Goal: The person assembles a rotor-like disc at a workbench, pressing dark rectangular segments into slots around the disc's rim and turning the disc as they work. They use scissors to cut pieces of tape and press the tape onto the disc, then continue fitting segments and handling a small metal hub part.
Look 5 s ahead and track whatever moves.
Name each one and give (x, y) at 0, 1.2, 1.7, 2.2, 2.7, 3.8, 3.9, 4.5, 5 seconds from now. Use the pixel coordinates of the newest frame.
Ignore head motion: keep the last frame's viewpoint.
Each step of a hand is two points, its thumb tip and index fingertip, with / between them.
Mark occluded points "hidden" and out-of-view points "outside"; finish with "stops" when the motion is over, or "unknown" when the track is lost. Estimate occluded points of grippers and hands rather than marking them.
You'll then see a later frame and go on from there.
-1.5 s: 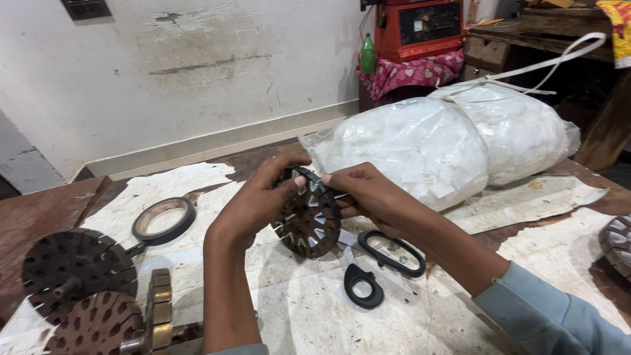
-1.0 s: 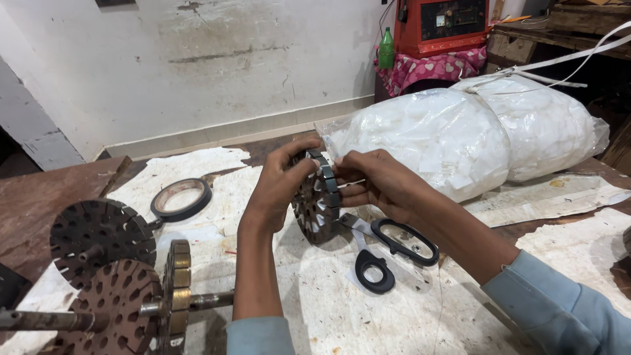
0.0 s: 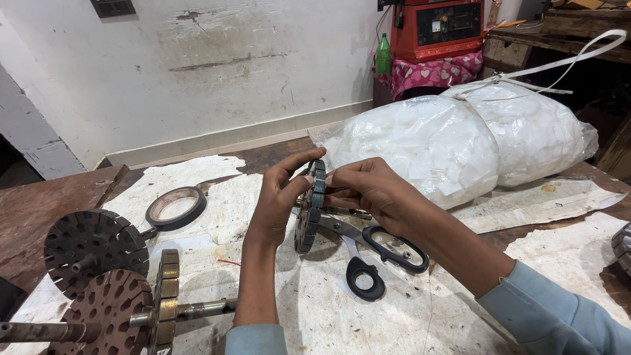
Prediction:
slotted rotor disc with white inserts and shaft: (311, 206) (310, 206) (312, 206) (314, 203) (309, 205) (300, 205) (301, 205) (293, 207) (291, 208)
left hand: (310, 183)/(322, 153) (310, 178)/(321, 156) (315, 177)/(324, 158) (313, 177)/(310, 159) (299, 183)/(299, 163) (288, 179)/(291, 168) (290, 179)/(293, 167) (280, 157)/(276, 179) (297, 153)/(296, 160)
right hand: (328, 177)/(325, 188) (331, 179)/(327, 185) (334, 178)/(330, 185) (335, 175)/(330, 182) (325, 179)/(321, 184) (318, 186)/(302, 188) (309, 184)/(299, 188) (319, 184)/(308, 169) (316, 189)/(309, 173)

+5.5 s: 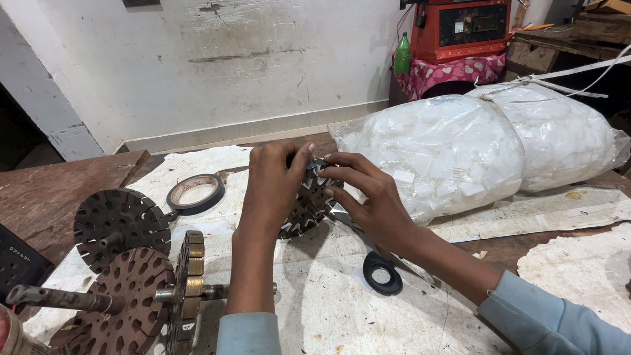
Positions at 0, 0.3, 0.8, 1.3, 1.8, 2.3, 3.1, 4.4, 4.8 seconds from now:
left hand: (309, 148)/(306, 166) (313, 144)/(306, 163) (310, 144)/(307, 161) (302, 140)/(302, 161) (305, 139)/(301, 158) (304, 136)/(302, 157) (309, 135)/(308, 155) (306, 136)/(306, 159) (299, 134)/(299, 154)
right hand: (327, 195)/(320, 175) (326, 188)/(325, 166) (319, 188)/(323, 165) (313, 180)/(315, 159) (316, 179)/(320, 156) (315, 176)/(319, 154) (321, 175)/(325, 152) (315, 174)/(319, 154) (314, 184)/(324, 152)

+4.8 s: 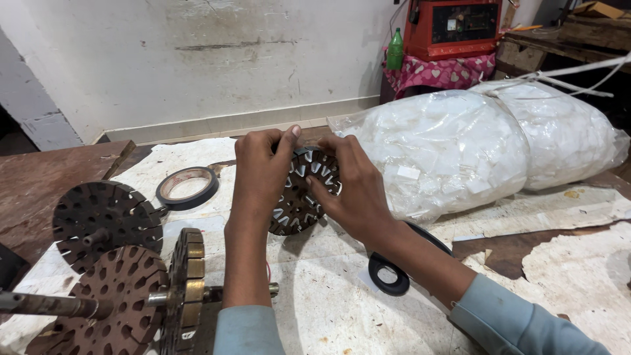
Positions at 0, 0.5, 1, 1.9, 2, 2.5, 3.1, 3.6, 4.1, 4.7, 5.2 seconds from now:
slotted rotor disc with white inserts and shaft: (301, 191) (308, 192) (330, 196) (328, 198) (324, 197) (323, 203) (325, 197) (318, 198) stops
left hand: (297, 127)/(296, 148) (278, 125)/(283, 153) (341, 160)/(342, 145) (335, 157)/(336, 153) (329, 156)/(332, 153) (326, 154)/(326, 142) (313, 156)/(308, 162) (310, 161)/(312, 164) (315, 155)/(321, 162) (310, 154)/(314, 164) (308, 156)/(313, 165)
right hand: (311, 180)/(323, 146) (310, 171)/(313, 157) (354, 157)/(349, 161) (353, 165)/(341, 166) (348, 163)/(335, 166) (331, 166)/(321, 166) (336, 162)/(327, 165) (333, 163)/(324, 165) (332, 160)/(328, 157) (327, 165)/(315, 149) (325, 166)/(316, 149)

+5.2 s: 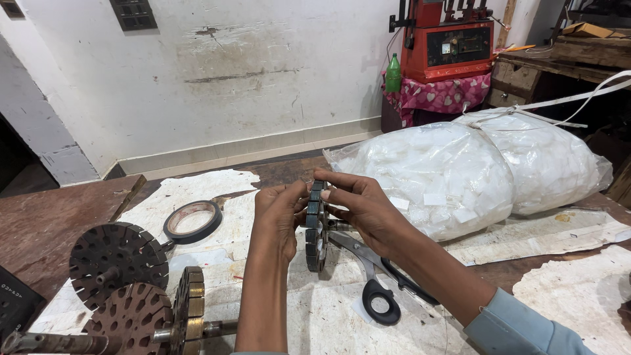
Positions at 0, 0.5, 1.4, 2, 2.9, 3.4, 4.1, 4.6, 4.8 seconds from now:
slotted rotor disc with white inserts and shaft: (315, 225) (316, 226) (320, 225) (323, 223) (319, 223) (331, 224) (322, 223) (316, 221) (316, 218)
left hand: (306, 185)/(311, 193) (308, 184)/(313, 191) (315, 184)/(316, 192) (321, 187)/(320, 189) (315, 180)/(313, 187) (332, 187)/(335, 194) (339, 206)/(323, 189) (304, 196)/(309, 186) (306, 190)/(309, 180)
right hand: (323, 195)/(314, 177) (325, 195)/(316, 177) (328, 197)/(316, 174) (332, 198)/(322, 174) (328, 197)/(319, 173) (345, 204)/(328, 171) (332, 201)/(322, 174) (329, 195)/(324, 181) (324, 208)/(326, 172)

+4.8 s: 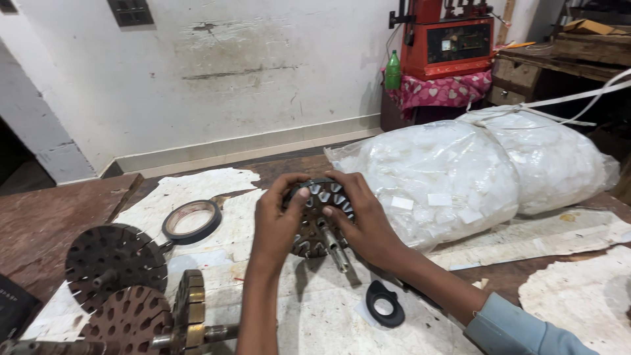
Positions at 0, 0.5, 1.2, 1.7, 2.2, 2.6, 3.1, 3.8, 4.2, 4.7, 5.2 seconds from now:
slotted rotor disc with white inserts and shaft: (317, 218) (322, 218) (321, 218) (321, 216) (322, 216) (328, 217) (333, 225) (344, 230) (338, 209) (343, 199) (347, 209)
left hand: (307, 189)/(310, 179) (322, 191)/(317, 182) (317, 191)/(315, 183) (319, 189)/(316, 180) (318, 194)/(319, 182) (325, 192)/(323, 189) (331, 201)/(329, 192) (345, 209)/(334, 207) (342, 181)/(325, 175) (345, 170)/(331, 166) (352, 184)/(341, 178)
right hand: (325, 207)/(327, 171) (331, 210)/(337, 176) (330, 209)/(334, 175) (332, 207)/(337, 174) (333, 201)/(336, 176) (331, 198)/(348, 183) (342, 210)/(352, 186) (353, 212)/(363, 189) (352, 184)/(362, 167) (351, 172)/(365, 155) (358, 189)/(368, 174)

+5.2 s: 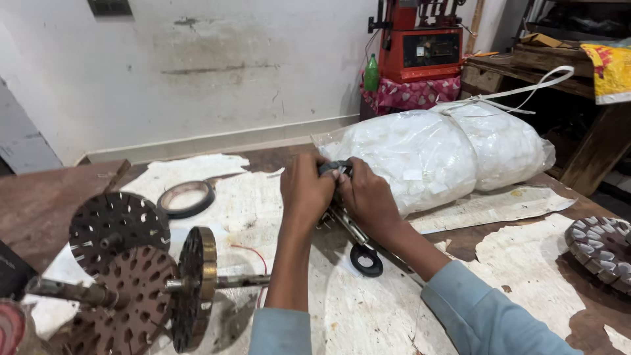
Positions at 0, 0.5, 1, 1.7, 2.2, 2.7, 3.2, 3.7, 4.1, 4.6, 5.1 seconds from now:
slotted rotor disc with white inserts and shaft: (330, 193) (337, 192) (323, 198) (321, 199) (320, 199) (321, 199) (312, 199) (261, 200) (279, 205) (309, 210) (308, 222)
black-handled scissors: (366, 238) (366, 238) (366, 238) (366, 238) (366, 238) (366, 238) (366, 238) (357, 227) (359, 214) (352, 176) (346, 150)
left hand: (335, 171)/(325, 166) (336, 172)/(326, 171) (326, 175)/(315, 170) (325, 174)/(318, 167) (321, 175)/(315, 166) (326, 174)/(317, 159) (305, 166)/(297, 161) (273, 170)/(267, 172) (313, 184)/(304, 183) (305, 173)/(304, 170) (311, 181)/(319, 178)
right hand: (341, 174)/(350, 161) (343, 174)/(349, 159) (339, 174)/(337, 157) (333, 173)/(335, 159) (332, 174)/(334, 160) (333, 171)/(333, 157) (354, 211)/(372, 214) (358, 264)/(380, 243) (363, 221)/(368, 208) (365, 180)/(356, 179) (351, 185)/(343, 153)

